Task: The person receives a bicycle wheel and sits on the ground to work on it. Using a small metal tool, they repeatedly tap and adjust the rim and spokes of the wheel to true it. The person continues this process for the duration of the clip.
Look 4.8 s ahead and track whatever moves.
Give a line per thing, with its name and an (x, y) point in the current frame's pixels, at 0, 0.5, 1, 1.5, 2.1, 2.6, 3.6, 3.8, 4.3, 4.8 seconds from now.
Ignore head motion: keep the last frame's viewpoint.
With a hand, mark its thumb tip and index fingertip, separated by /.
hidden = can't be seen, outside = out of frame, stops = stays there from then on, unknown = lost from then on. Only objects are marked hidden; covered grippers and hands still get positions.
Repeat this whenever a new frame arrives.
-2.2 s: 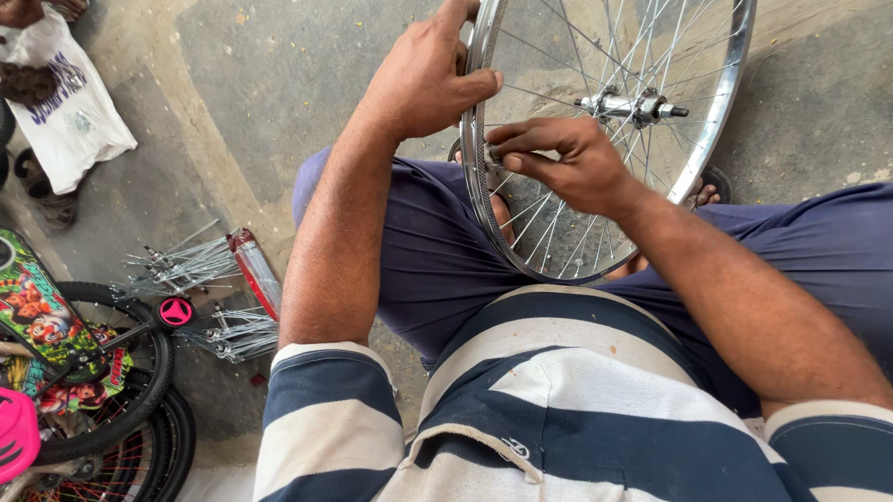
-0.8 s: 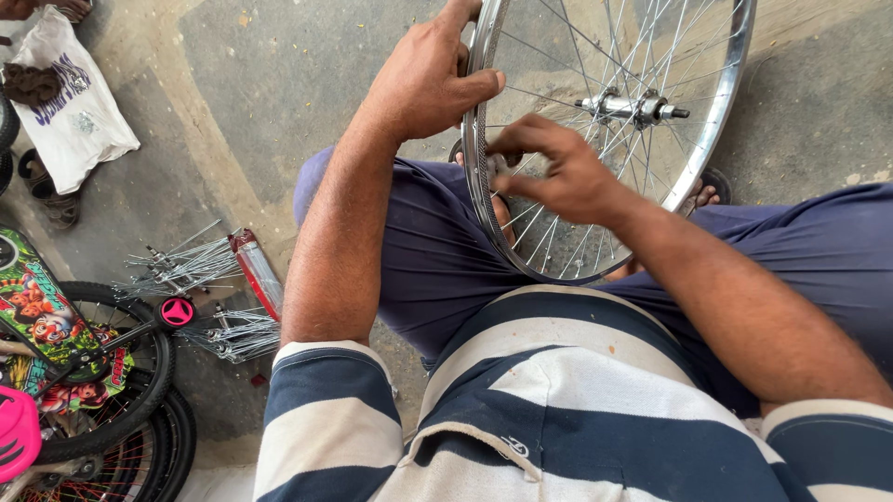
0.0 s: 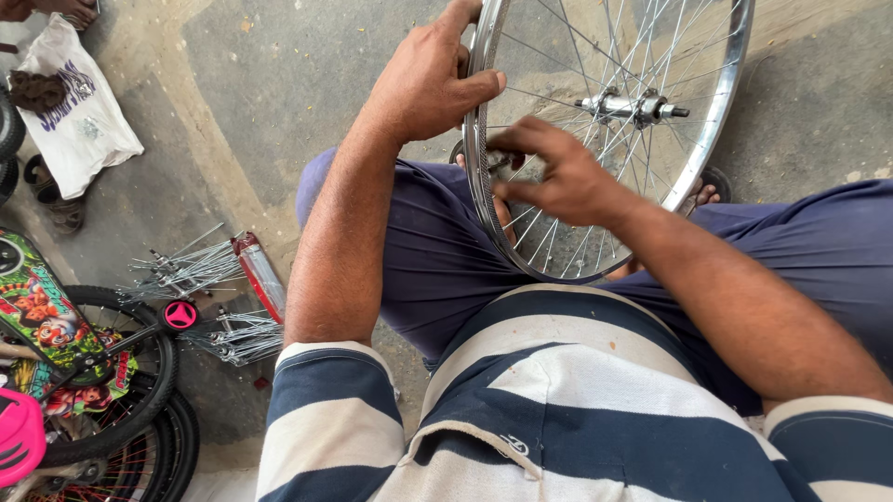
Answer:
small round metal spoke wrench: (500, 165) (498, 164) (500, 160) (501, 166) (501, 166) (498, 173) (499, 171) (501, 173) (506, 173) (518, 151)
left hand: (489, 83)/(477, 9) (493, 83)/(479, 8) (499, 77)/outside (495, 77)/outside (497, 79)/outside (514, 5)/outside (501, 56)/(482, 11) (498, 60)/(480, 17) (503, 59)/(477, 7) (504, 57)/(473, 5)
right hand: (497, 187)/(495, 158) (495, 179)/(500, 170) (494, 183)/(500, 162) (493, 183)/(499, 147) (496, 186)/(492, 154) (493, 192)/(494, 166) (496, 184)/(506, 163) (499, 176)/(502, 167) (506, 181)/(498, 165) (533, 151)/(521, 135)

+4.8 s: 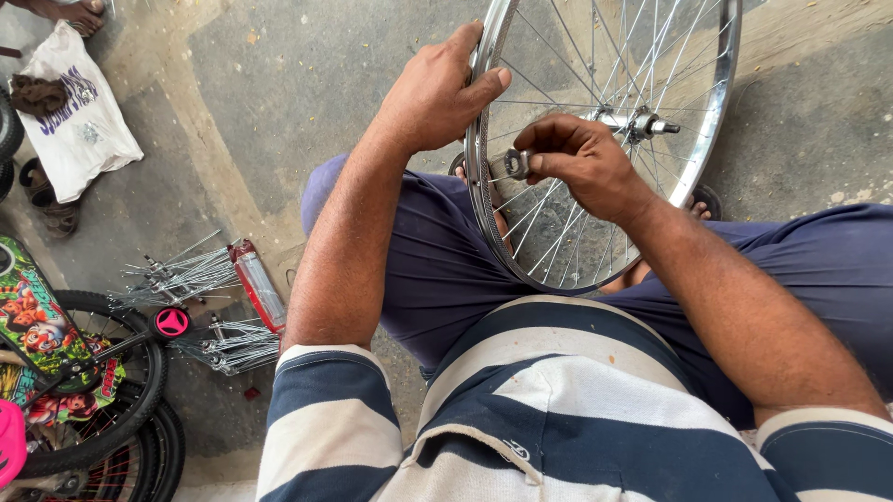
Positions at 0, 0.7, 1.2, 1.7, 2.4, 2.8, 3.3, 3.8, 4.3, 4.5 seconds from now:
small round metal spoke wrench: (518, 163) (526, 171) (499, 178) stops
right hand: (532, 163)/(521, 149) (536, 160)/(523, 152) (509, 181)/(502, 173) (508, 191)/(502, 171) (500, 172)/(498, 162) (515, 186)/(505, 171) (500, 195)/(501, 186) (496, 196)/(498, 177) (497, 197)/(504, 164) (500, 199)/(499, 174)

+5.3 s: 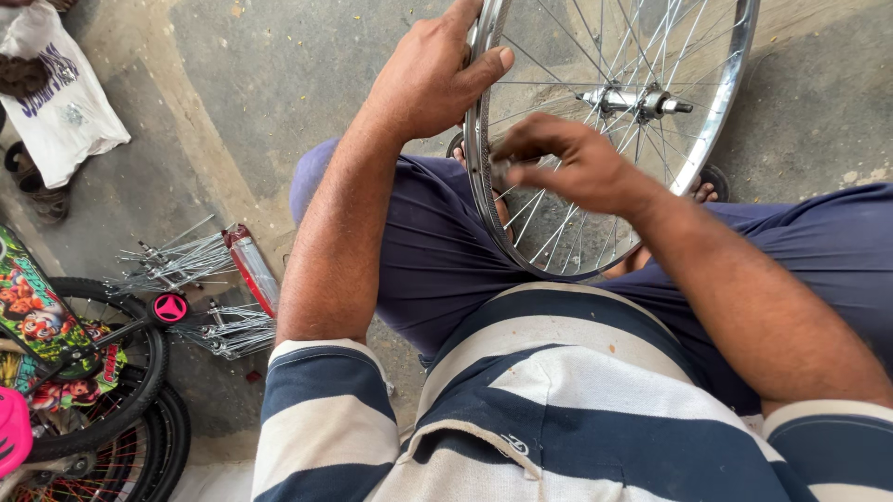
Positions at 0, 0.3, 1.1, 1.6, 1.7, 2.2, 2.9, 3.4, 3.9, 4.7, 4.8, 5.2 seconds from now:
left hand: (505, 56)/(488, 6) (509, 54)/(492, 7) (505, 35)/(479, 10) (507, 35)/(483, 6) (508, 36)/(485, 7) (507, 40)/(488, 10) (509, 39)/(482, 14) (507, 38)/(484, 12) (509, 36)/(484, 14) (511, 23)/(488, 15) unknown
right hand: (501, 190)/(496, 159) (495, 188)/(495, 153) (512, 178)/(516, 159) (495, 183)/(493, 153) (496, 184)/(494, 152) (496, 188)/(492, 157) (501, 187)/(502, 153) (501, 194)/(496, 160) (498, 190)/(500, 171) (501, 194)/(498, 168) (502, 196)/(499, 176) (510, 181)/(512, 165)

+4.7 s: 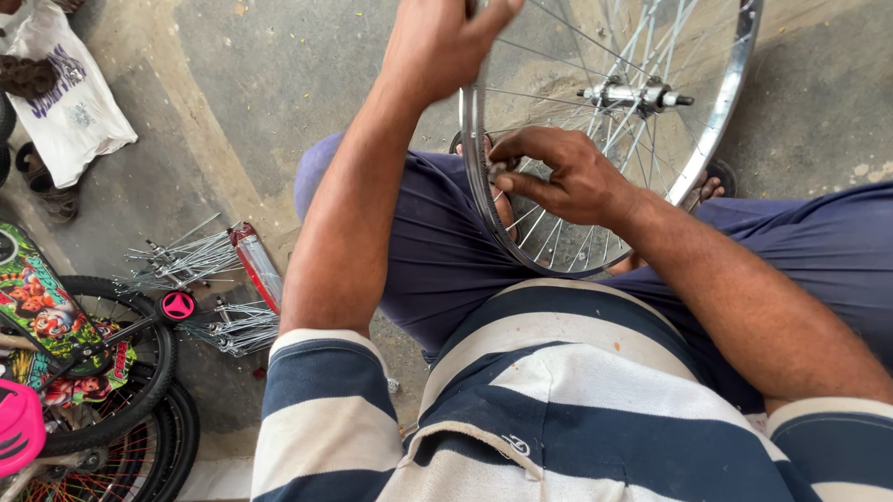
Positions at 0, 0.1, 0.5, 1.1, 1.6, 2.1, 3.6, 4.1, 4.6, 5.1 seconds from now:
right hand: (500, 189)/(497, 163) (501, 191)/(498, 171) (509, 176)/(511, 160) (498, 179)/(493, 144) (498, 188)/(496, 163) (501, 183)/(507, 159) (510, 187)/(507, 165) (497, 163)/(497, 149) (495, 174)/(491, 142) (497, 177)/(494, 144)

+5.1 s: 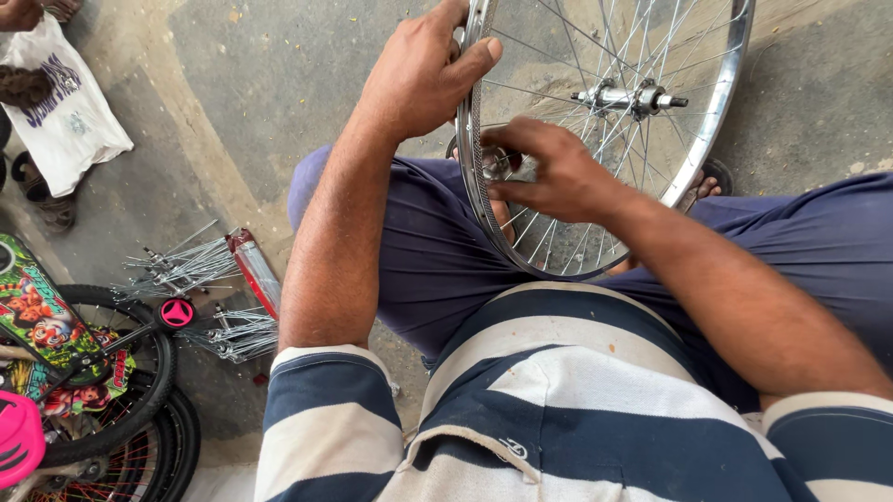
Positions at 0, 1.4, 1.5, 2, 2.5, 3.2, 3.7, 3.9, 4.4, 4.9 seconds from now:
silver spoked bicycle wheel: (614, 98) (613, 98) (616, 98) (620, 94) (612, 101) (612, 98) (617, 98) (623, 97) (715, 44) (631, 39)
small round metal spoke wrench: (495, 163) (498, 160) (496, 165) (499, 159) (494, 171) (487, 162) (490, 168) (496, 166) outside outside
left hand: (491, 43)/(469, 27) (499, 19)/(480, 15) (495, 18)/(477, 18) (493, 24)/(475, 24) (498, 2)/(471, 18) (493, 37)/(467, 38) (481, 14)/(466, 54) (504, 15)/(469, 38) (720, 70)/outside (627, 78)/outside
right hand: (491, 184)/(487, 150) (494, 185)/(495, 161) (497, 184)/(497, 149) (493, 181)/(490, 152) (492, 191)/(485, 169) (496, 165)/(489, 155) (498, 183)/(490, 158) (504, 173)/(502, 150) outside outside

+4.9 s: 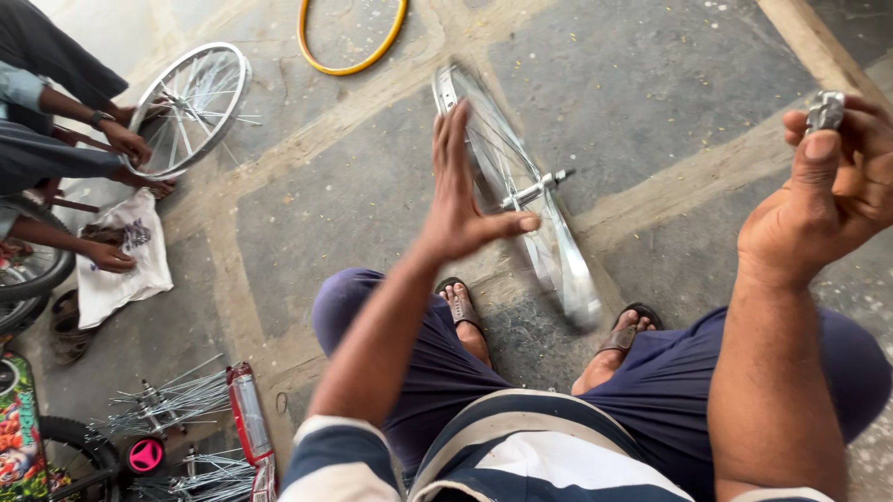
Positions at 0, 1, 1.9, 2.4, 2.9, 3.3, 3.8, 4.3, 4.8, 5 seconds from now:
silver spoked bicycle wheel: (522, 195) (558, 233) (537, 243) stops
small round metal spoke wrench: (825, 112) (520, 221) (459, 269) (453, 283) (453, 272) (452, 272) (456, 276) (455, 286) (452, 274) (461, 273)
left hand: (528, 217)/(465, 109) (496, 300)/(472, 242) (462, 183)/(451, 163) (449, 192)/(437, 187) stops
right hand: (812, 130)/(812, 128) (523, 235)/(527, 219) (469, 267)/(460, 264) (447, 293)/(446, 266) (460, 281)/(462, 276) (457, 279)/(453, 273) (450, 294)/(444, 274) (446, 298)/(446, 279) (459, 278)/(456, 273) (464, 289)/(461, 278)

